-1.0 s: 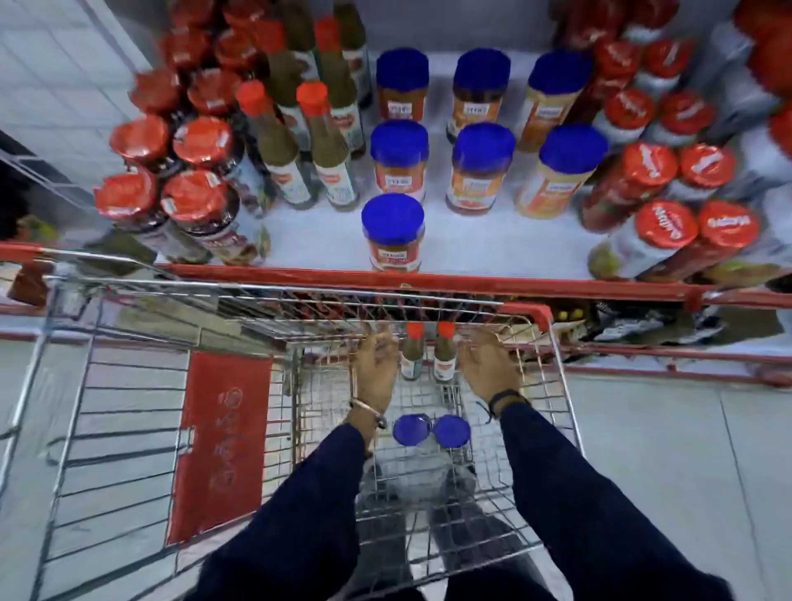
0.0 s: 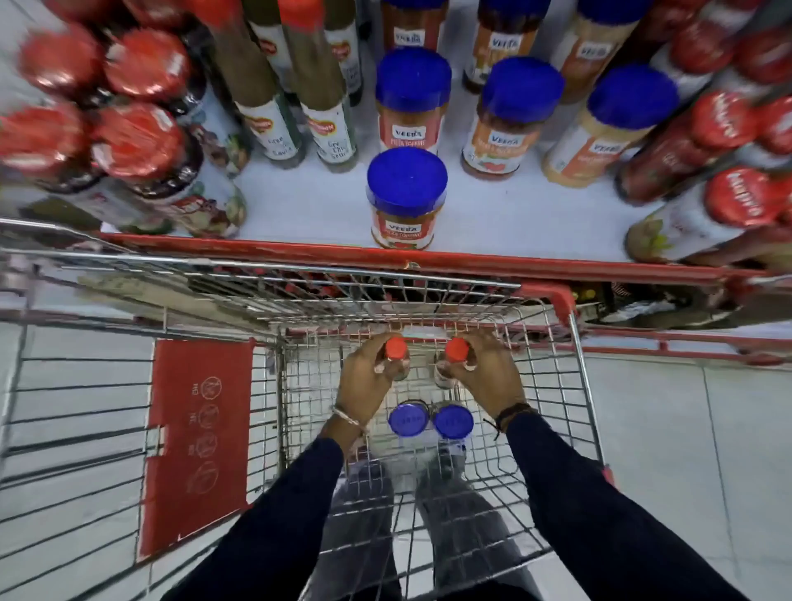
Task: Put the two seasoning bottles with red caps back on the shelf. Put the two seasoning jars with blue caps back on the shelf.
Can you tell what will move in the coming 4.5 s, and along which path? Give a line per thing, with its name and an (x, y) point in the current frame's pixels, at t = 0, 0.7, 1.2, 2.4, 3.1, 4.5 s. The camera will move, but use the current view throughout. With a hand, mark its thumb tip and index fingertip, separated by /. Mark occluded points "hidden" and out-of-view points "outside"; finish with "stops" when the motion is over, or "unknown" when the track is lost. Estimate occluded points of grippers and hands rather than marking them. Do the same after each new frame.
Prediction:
green sauce bottle with red cap: (396, 359) (174, 268) (230, 157) (248, 169) stops
green sauce bottle with red cap: (452, 361) (331, 257) (311, 177) (320, 171) stops
blue-capped jar with green label: (408, 420) (408, 420) (408, 420) (414, 422) (417, 415) (531, 203)
blue-capped jar with orange label: (452, 423) (452, 423) (452, 423) (450, 422) (475, 410) (596, 206)
left hand: (405, 361)/(396, 336) (169, 250)/(99, 187) (232, 133)/(190, 83) (418, 441)/(405, 394) (410, 441)/(411, 395) (513, 212)/(542, 139)
right hand: (439, 364)/(455, 347) (280, 221)/(342, 185) (261, 145)/(312, 123) (451, 454)/(458, 405) (491, 428)/(478, 393) (613, 216)/(606, 167)

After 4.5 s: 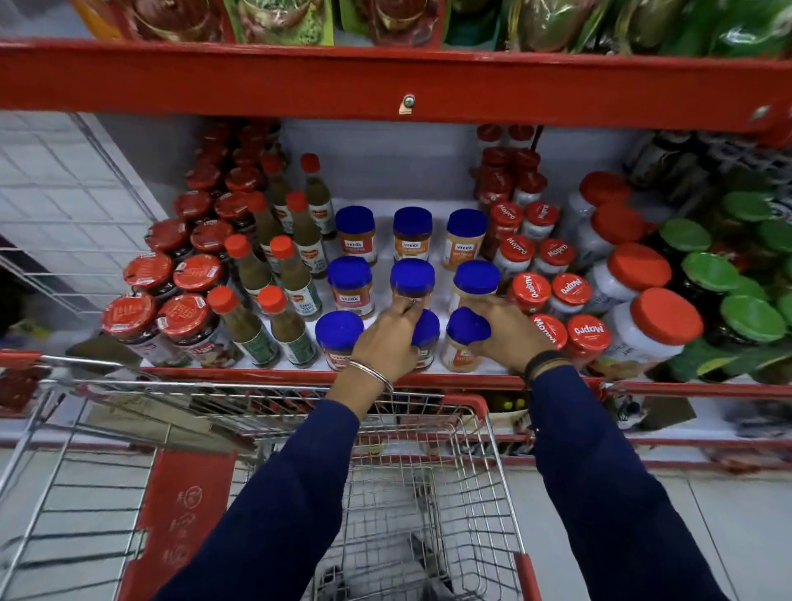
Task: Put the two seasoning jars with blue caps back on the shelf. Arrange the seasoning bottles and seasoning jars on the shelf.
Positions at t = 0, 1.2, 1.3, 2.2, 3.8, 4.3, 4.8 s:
blue-capped jar with green label: (421, 340) (395, 345) (395, 345) (395, 345) (405, 345) stops
left hand: (407, 346)/(422, 302) (242, 317)/(232, 290) (243, 316)/(228, 291) (239, 324)/(227, 305) (372, 349)/(389, 329) (371, 352)/(386, 339) (449, 354)/(465, 335)
right hand: (468, 346)/(461, 317) (263, 316)/(288, 296) (266, 317)/(284, 296) (261, 327)/(281, 314) unknown

